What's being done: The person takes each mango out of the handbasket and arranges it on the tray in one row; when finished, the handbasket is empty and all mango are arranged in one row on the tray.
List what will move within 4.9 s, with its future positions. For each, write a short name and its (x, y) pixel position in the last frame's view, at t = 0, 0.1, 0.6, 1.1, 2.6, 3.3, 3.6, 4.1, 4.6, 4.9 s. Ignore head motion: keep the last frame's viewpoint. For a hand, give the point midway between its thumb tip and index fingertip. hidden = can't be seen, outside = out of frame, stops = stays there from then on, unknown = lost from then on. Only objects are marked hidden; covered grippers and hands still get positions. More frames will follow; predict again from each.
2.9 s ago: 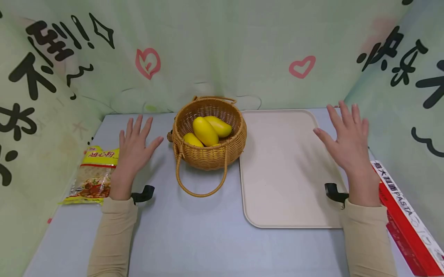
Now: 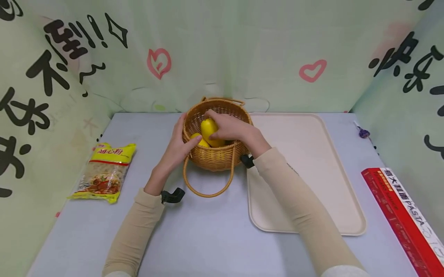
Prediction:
yellow mango: (211, 132) (211, 132) (211, 133) (211, 129) (266, 93) (267, 117) (262, 120) (258, 124) stops
right hand: (213, 128) (214, 128) (214, 130) (214, 126) (275, 95) (273, 117) (264, 119) (261, 124) (265, 114) (257, 107)

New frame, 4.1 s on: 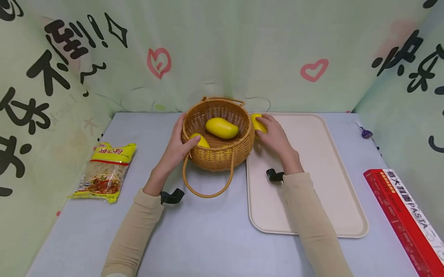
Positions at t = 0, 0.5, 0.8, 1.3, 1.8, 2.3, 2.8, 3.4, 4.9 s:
right hand: (262, 124) (266, 114) (257, 107) (231, 124) (224, 137) (223, 142) (223, 144) (225, 150) (224, 104)

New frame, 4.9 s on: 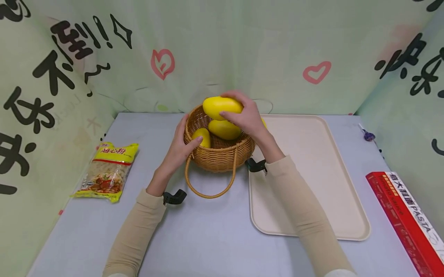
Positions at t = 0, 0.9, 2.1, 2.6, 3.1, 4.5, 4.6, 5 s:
yellow mango: (222, 108) (272, 106) (280, 130) (276, 126) (279, 126) stops
right hand: (227, 105) (279, 103) (287, 124) (285, 122) (283, 110) (224, 125) (224, 126) (223, 133)

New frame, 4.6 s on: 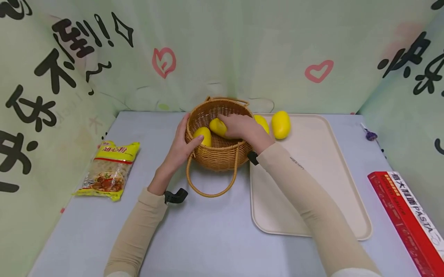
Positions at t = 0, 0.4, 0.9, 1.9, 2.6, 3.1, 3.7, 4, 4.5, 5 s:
yellow mango: (221, 128) (219, 133) (218, 133) (218, 135) (212, 116) (238, 103) (291, 98) (304, 111) (307, 124) (301, 123)
right hand: (225, 125) (224, 132) (223, 133) (224, 135) (218, 116) (242, 102) (293, 96) (309, 108) (313, 120) (311, 119)

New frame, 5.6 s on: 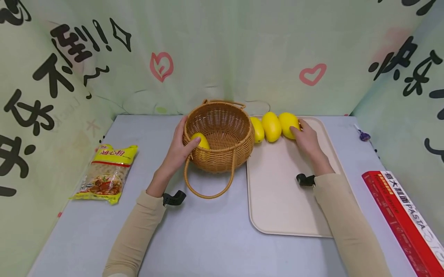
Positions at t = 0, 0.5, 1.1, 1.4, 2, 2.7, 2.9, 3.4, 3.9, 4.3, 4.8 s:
yellow mango: (201, 142) (201, 142) (201, 142) (201, 142) (199, 141) (203, 143) (204, 144) (207, 147) (205, 140) (209, 127) (232, 108)
right hand: (300, 122) (296, 113) (244, 113) (217, 124) (205, 139) (206, 143) (212, 147) (211, 148) (209, 138) (214, 125) (235, 106)

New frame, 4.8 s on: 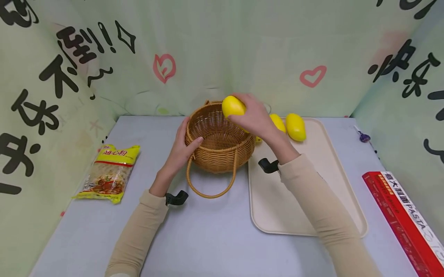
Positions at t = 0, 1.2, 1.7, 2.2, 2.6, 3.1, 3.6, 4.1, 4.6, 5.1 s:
yellow mango: (234, 109) (300, 127) (312, 129) (310, 133) (307, 127) (318, 129) stops
right hand: (236, 107) (303, 119) (316, 118) (315, 125) (307, 121) (295, 126) (299, 125) (303, 126) (298, 128) (306, 124)

